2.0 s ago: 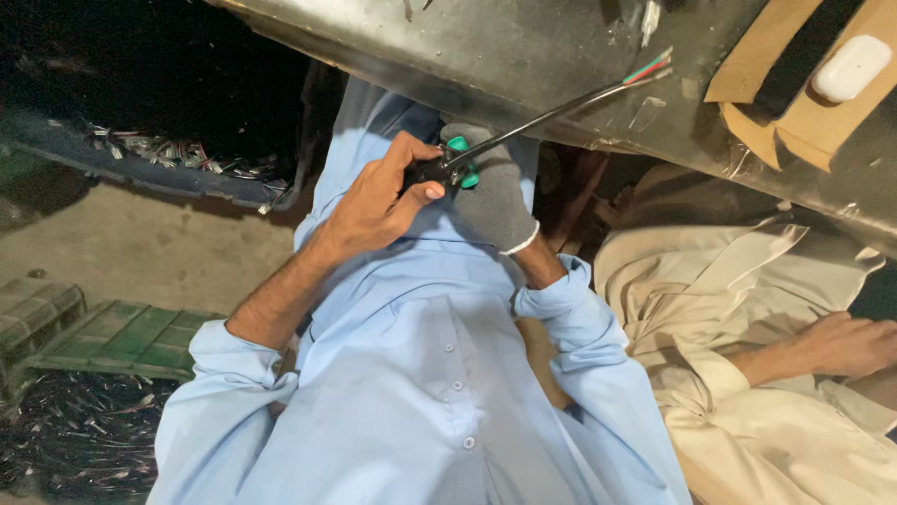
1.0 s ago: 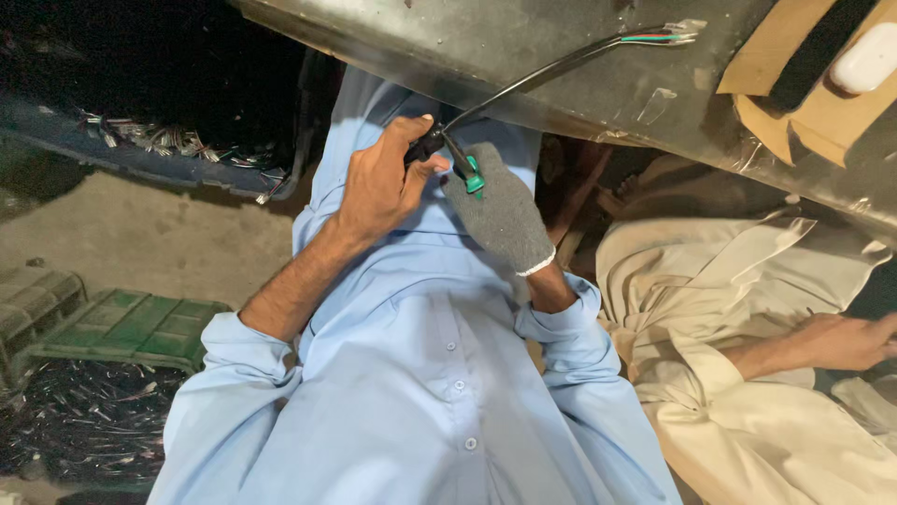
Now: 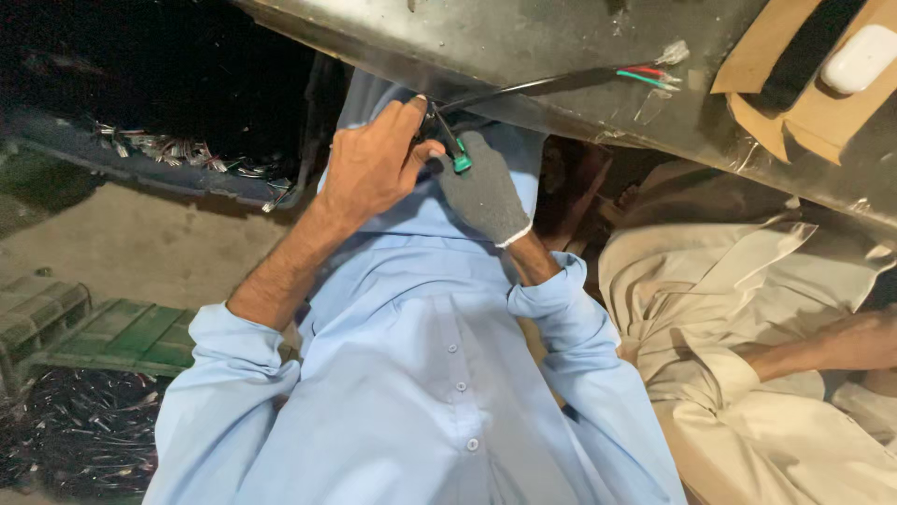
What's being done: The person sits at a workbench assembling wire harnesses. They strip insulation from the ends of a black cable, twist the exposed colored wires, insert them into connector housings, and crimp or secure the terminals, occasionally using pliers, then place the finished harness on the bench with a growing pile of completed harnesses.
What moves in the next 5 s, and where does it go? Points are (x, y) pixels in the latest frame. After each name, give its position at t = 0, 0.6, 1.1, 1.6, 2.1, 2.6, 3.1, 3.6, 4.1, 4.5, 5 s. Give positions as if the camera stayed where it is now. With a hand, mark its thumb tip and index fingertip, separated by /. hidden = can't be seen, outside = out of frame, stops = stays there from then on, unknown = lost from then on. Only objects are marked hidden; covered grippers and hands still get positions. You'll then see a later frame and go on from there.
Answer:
green-handled needle-nose pliers: (460, 159) (471, 176) (542, 33) (552, 36) stops
black ignition switch wire harness: hidden hidden hidden outside (631, 60) (571, 73) (467, 158) (508, 97) (559, 193) (589, 144) (556, 114)
left hand: (441, 149)/(419, 101) (450, 163)/(431, 132) (277, 37)/outside outside (469, 114)/(468, 67) (462, 167)/(473, 115) (397, 95)/(358, 80) (412, 151)/(387, 65) (451, 166)/(450, 140) (458, 180)/(469, 159) (468, 180)/(473, 157)
right hand: (436, 156)/(454, 146) (442, 185)/(453, 153) (500, 44)/outside (513, 52)/(540, 28) (633, 63)/(571, 93) (550, 116)/(517, 112) (472, 172)/(477, 155) (490, 139)/(478, 137) (476, 168)/(479, 149) (466, 179)/(483, 154) (479, 176)/(481, 161)

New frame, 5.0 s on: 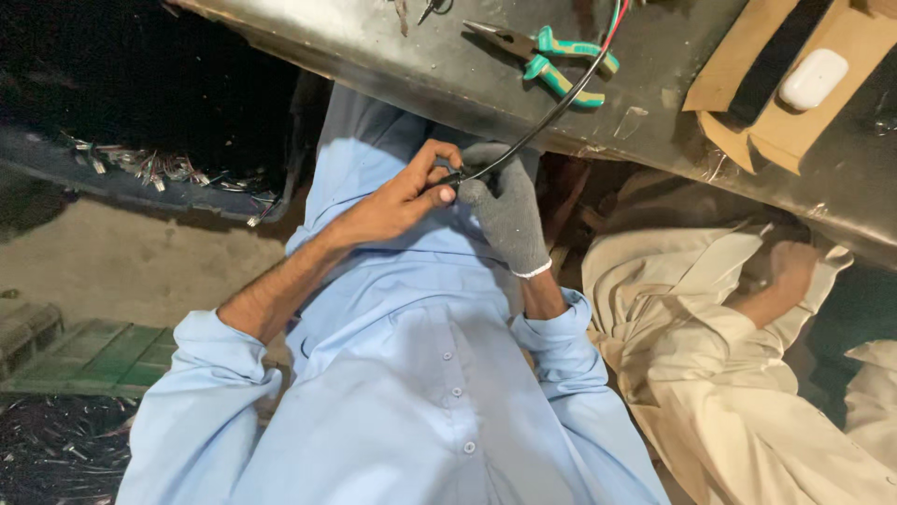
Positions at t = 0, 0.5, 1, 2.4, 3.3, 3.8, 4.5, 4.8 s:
green-handled needle-nose pliers: (541, 55) (541, 55) (460, 183) (457, 190) (452, 176) (460, 185) (541, 59) (544, 55)
black ignition switch wire harness: (540, 128) (514, 84) (525, 110) (504, 93) (524, 102) (523, 93) hidden hidden
left hand: (456, 192)/(460, 170) (433, 148)/(433, 120) (440, 187)/(427, 149) (432, 173)/(416, 132) (437, 171)/(424, 125) (440, 168)/(422, 129) (445, 265)/(482, 228) (737, 389)/(765, 355)
right hand: (467, 188)/(469, 173) (478, 156)/(515, 118) (444, 183)/(453, 152) (434, 195)/(452, 178) (428, 173)/(440, 157) (433, 185)/(444, 160) (497, 65)/(543, 24) (503, 61)/(548, 23)

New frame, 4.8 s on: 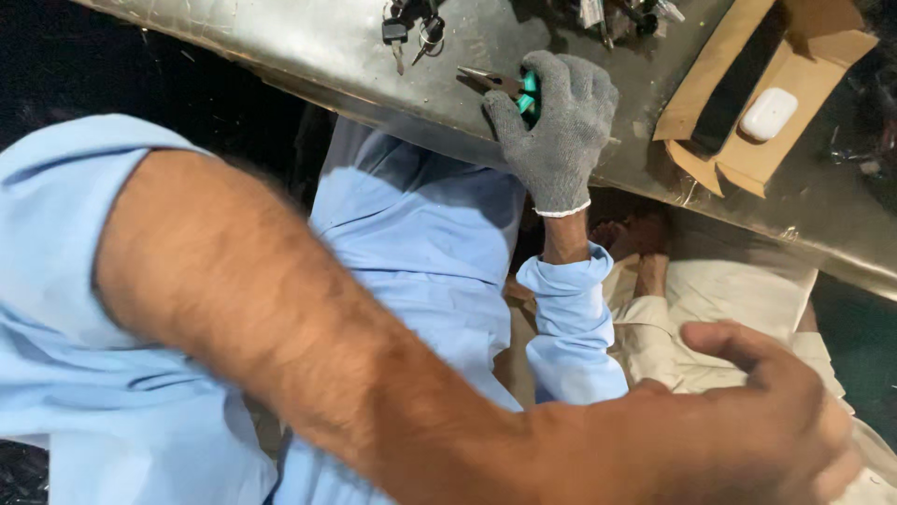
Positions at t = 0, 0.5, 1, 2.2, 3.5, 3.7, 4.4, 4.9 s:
green-handled needle-nose pliers: (527, 93) (526, 95) (526, 96) (526, 96) (526, 96) (526, 96) (526, 96) (467, 203)
black ignition switch wire harness: hidden hidden outside (472, 203) (544, 168) (542, 161) (528, 123) (502, 124)
left hand: (711, 391)/(733, 356) (595, 267)/(625, 260) (477, 28)/(465, 28) (415, 179)/(393, 159) (444, 217)/(453, 196) (447, 219)/(452, 197) (444, 194)/(445, 154) (431, 204)/(420, 172)
right hand: (490, 97)/(529, 65) (492, 103)/(531, 64) (507, 119)/(527, 102) (464, 217)/(459, 189) (454, 222)/(463, 205) (465, 213)/(472, 200) (466, 189)/(475, 176) (443, 207)/(453, 194)

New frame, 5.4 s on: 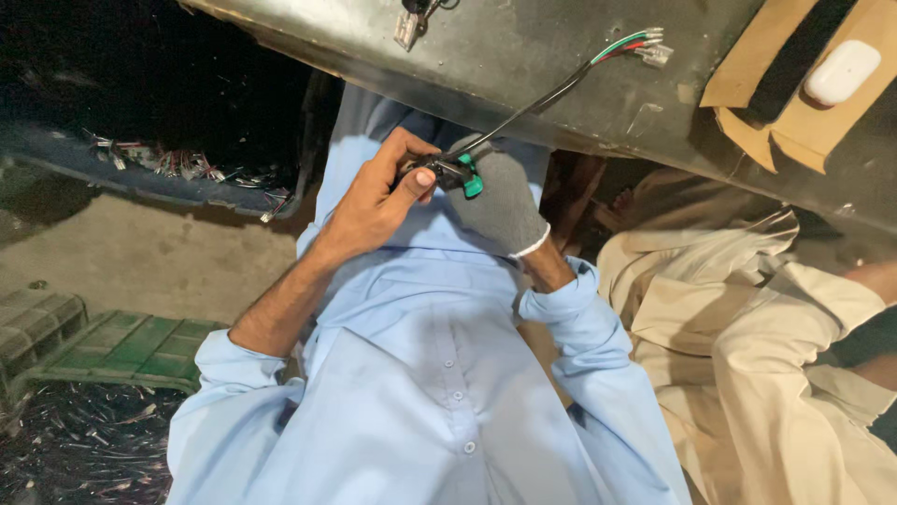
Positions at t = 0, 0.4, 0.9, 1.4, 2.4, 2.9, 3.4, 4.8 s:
green-handled needle-nose pliers: (469, 177) (459, 192) (454, 180) (466, 180) (556, 50) stops
black ignition switch wire harness: (530, 109) (489, 80) (496, 84) (518, 100) hidden hidden hidden hidden
black ignition switch wire harness: hidden hidden hidden hidden hidden (539, 97) (492, 172) (551, 156)
left hand: (434, 172)/(432, 159) (435, 172)/(416, 136) (434, 162)/(422, 127) (433, 171)/(432, 153) (355, 6)/outside (443, 171)/(419, 148) (439, 171)/(440, 147) (448, 191)/(441, 151)
right hand: (445, 180)/(451, 160) (437, 203)/(451, 184) (435, 192)/(453, 165) (443, 181)/(452, 154) (511, 58)/(556, 17) (527, 110)/(622, 41) (514, 179)/(505, 164) (485, 177)/(486, 155)

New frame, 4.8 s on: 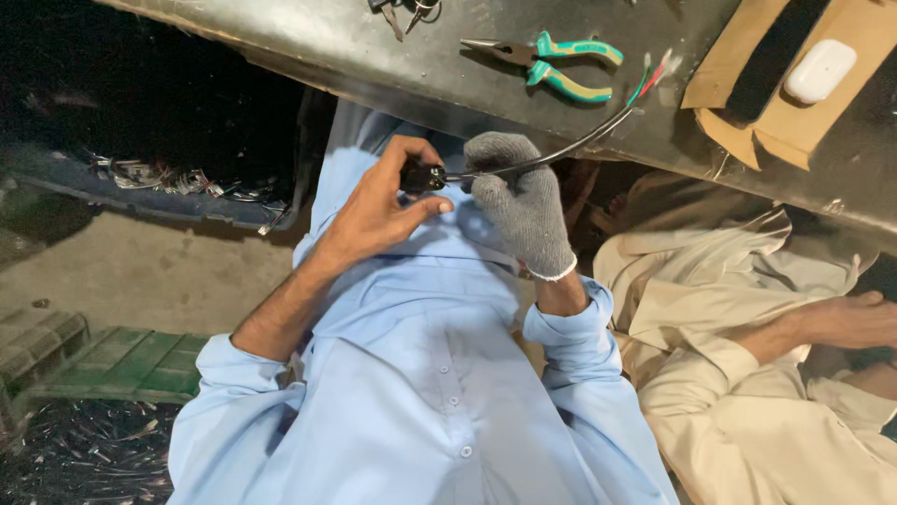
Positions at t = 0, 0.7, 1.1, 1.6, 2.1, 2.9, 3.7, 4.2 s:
green-handled needle-nose pliers: (542, 59) (542, 59) (542, 59) (542, 59) (542, 59) (492, 185) (470, 197) (462, 196)
black ignition switch wire harness: (540, 161) (528, 223) (544, 235) (531, 174) (514, 40) (563, 101) (522, 84) (525, 105)
left hand: (440, 198)/(431, 159) (435, 195)/(436, 177) (440, 198)/(445, 175) (440, 202)/(458, 175) (393, 125)/(414, 120) (452, 203)/(440, 163) (436, 188)/(423, 153) (426, 173)/(428, 140)
right hand: (476, 183)/(476, 162) (442, 196)/(453, 161) (443, 209)/(467, 185) (452, 193)/(468, 181) (482, 147)/(541, 89) (466, 181)/(465, 168) (451, 206)/(466, 185) (437, 198)/(456, 185)

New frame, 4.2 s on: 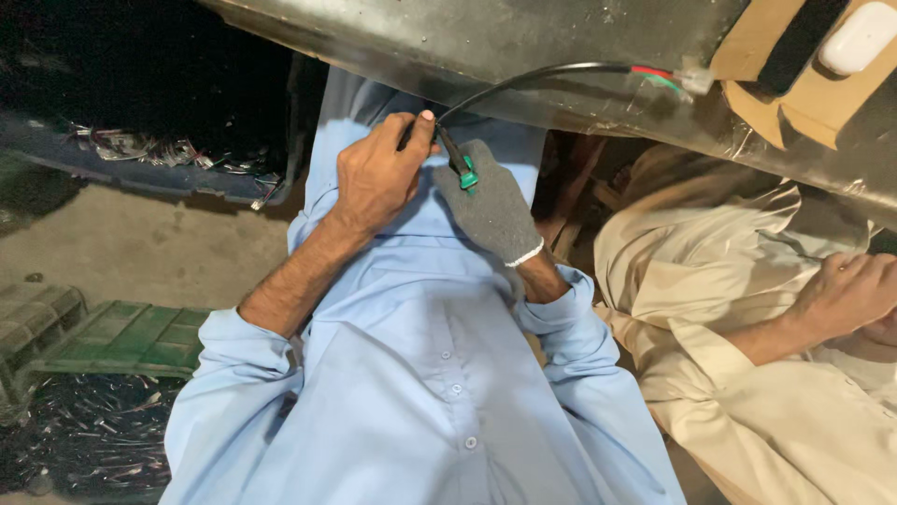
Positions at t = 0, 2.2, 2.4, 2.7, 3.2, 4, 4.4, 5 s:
green-handled needle-nose pliers: (464, 173) (553, 24) (558, 28) stops
black ignition switch wire harness: hidden hidden hidden (490, 20) (538, 76) (495, 171) (518, 99) (614, 151)
right hand: (437, 174)/(457, 160) (511, 31)/outside (503, 52)/(534, 10) (509, 61)/(471, 82) (573, 139)/(553, 131) (481, 187)/(480, 150) (491, 132)/(482, 135) (460, 170)/(475, 142)

